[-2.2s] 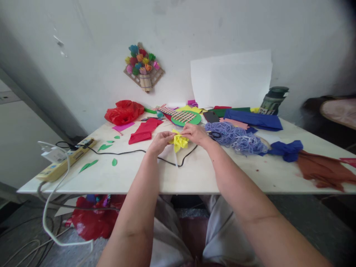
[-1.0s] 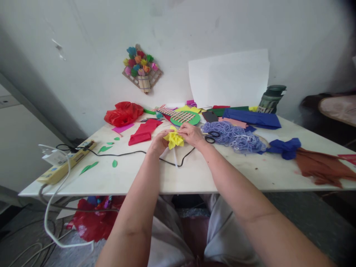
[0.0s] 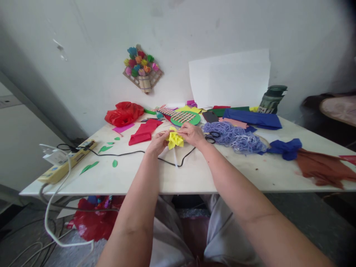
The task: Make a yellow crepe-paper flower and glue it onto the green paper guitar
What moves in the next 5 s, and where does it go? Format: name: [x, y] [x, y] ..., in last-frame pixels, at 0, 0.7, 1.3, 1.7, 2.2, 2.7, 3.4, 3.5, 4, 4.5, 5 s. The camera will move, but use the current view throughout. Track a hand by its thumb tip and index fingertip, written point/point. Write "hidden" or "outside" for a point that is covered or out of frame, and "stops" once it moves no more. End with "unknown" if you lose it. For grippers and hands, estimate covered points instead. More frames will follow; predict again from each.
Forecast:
yellow crepe-paper flower: [175, 139] [170, 136] [167, 134] [167, 133] [162, 132] [163, 133] [169, 137] [170, 137] [170, 136] [168, 136] [159, 131]
white hot glue gun: [175, 151] [175, 151] [175, 151] [174, 142] [181, 137] [189, 127] [186, 126] [186, 126] [184, 128] [184, 127] [182, 132]
thin wooden stick: [176, 132] [182, 128] [183, 131] hidden hidden hidden hidden hidden hidden hidden hidden
left hand: [171, 132]/[173, 132] [164, 127]/[166, 130] [160, 124]/[163, 129] [159, 125]/[161, 129] [153, 124]/[157, 128] [154, 125]/[158, 130] [162, 126]/[165, 130] [163, 126]/[165, 131] [163, 126]/[166, 131] [162, 126]/[165, 130] [150, 125]/[154, 128]
right hand: [178, 133]/[176, 133] [187, 123]/[186, 127] [188, 129]/[184, 130] [185, 141]/[181, 133] [186, 137]/[186, 136] [192, 136]/[191, 134] [185, 134]/[187, 133] [184, 135]/[186, 133] [183, 135]/[185, 132] [183, 134]/[186, 132] [185, 138]/[186, 133]

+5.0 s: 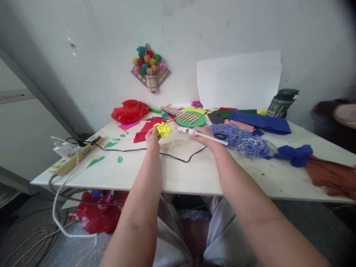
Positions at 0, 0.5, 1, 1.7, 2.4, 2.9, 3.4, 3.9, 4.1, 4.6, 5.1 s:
yellow crepe-paper flower: [164, 130] [171, 131] [175, 131] [178, 135] [177, 135] [175, 134] stops
white hot glue gun: [189, 131] [180, 140] [181, 143] stops
thin wooden stick: hidden hidden [185, 127] [176, 130] [182, 129] [187, 131] stops
left hand: [156, 123]/[159, 126] [165, 125]/[166, 126] [169, 128]/[170, 126] [169, 132]/[174, 129] [170, 133]/[173, 129] [168, 133]/[171, 128] [165, 132]/[168, 127] stops
right hand: [189, 138]/[191, 133] [187, 141]/[182, 135] [186, 131]/[186, 124] [186, 131]/[186, 131] [187, 131]/[187, 129] [191, 130]/[192, 133] [193, 128]/[194, 132] stops

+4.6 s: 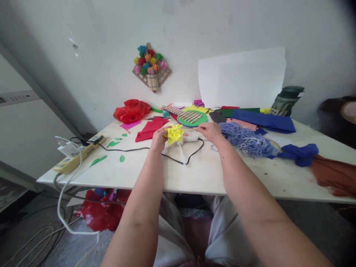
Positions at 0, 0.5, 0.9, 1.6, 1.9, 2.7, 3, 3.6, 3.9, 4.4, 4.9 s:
yellow crepe-paper flower: [175, 133] [174, 133] [174, 133] [174, 134] [174, 133] [179, 131] [180, 131] [183, 133] [183, 138] [178, 132] [175, 131]
left hand: [168, 132]/[171, 126] [166, 131]/[169, 126] [167, 132]/[170, 126] [167, 132]/[171, 126] [167, 132]/[169, 126] [173, 132]/[171, 120] [176, 132]/[171, 119] [176, 132]/[179, 125] [179, 135]/[180, 133] [173, 130]/[173, 129] [172, 128]/[171, 129]
right hand: [195, 127]/[198, 131] [195, 128]/[198, 130] [196, 127]/[198, 130] [194, 127]/[197, 131] [194, 127]/[198, 132] [188, 129]/[192, 132] [186, 129]/[190, 132] [189, 127]/[196, 131] [186, 129]/[195, 133] [192, 124]/[192, 130] [193, 130]/[194, 133]

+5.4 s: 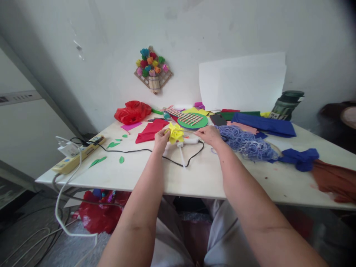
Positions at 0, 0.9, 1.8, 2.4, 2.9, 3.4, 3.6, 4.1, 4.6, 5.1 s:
yellow crepe-paper flower: [176, 133] [180, 138] [182, 142] [181, 142] [181, 140] [179, 142] stops
left hand: [172, 130]/[172, 130] [177, 134]/[177, 133] [178, 138]/[179, 134] [176, 137]/[176, 133] [176, 136]/[175, 131] [175, 136]/[174, 132] [176, 137]/[174, 132] [176, 136]/[176, 135] stops
right hand: [195, 132]/[196, 134] [190, 136]/[183, 129] [188, 135]/[181, 130] [187, 135]/[179, 131] [185, 134]/[178, 130] [183, 135]/[178, 134] [183, 136]/[178, 133] [183, 136]/[178, 134] [185, 139]/[177, 135] [188, 138]/[179, 134]

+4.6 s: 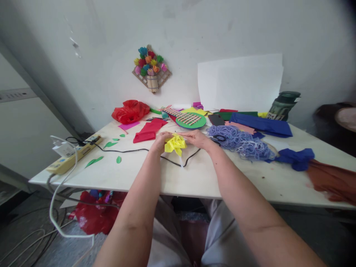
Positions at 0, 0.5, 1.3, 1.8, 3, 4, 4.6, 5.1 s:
yellow crepe-paper flower: [175, 144] [177, 144] [178, 145] [180, 146] [181, 144] [181, 142] stops
left hand: [173, 135]/[173, 136] [175, 135]/[174, 137] [177, 136]/[176, 138] [179, 138]/[179, 139] [180, 137]/[177, 139] stops

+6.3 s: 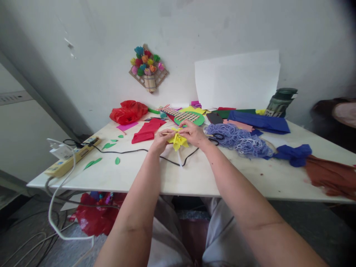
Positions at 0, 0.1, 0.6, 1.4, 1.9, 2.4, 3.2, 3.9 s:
yellow crepe-paper flower: [178, 139] [178, 139] [175, 134] [170, 132] [168, 131] [171, 133] stops
white hot glue gun: [179, 154] [179, 154] [179, 154] [178, 142] [192, 129] [191, 125] stops
left hand: [176, 133]/[175, 133] [176, 134]/[175, 134] [169, 129]/[169, 129] [164, 127]/[164, 128] [162, 126]/[161, 128] [166, 128]/[166, 129] stops
right hand: [180, 133]/[177, 135] [181, 134]/[177, 134] [192, 121]/[192, 123] [185, 143]/[181, 135] [195, 134]/[196, 133] [189, 134]/[192, 133] [188, 134]/[188, 130] [186, 134]/[188, 131]

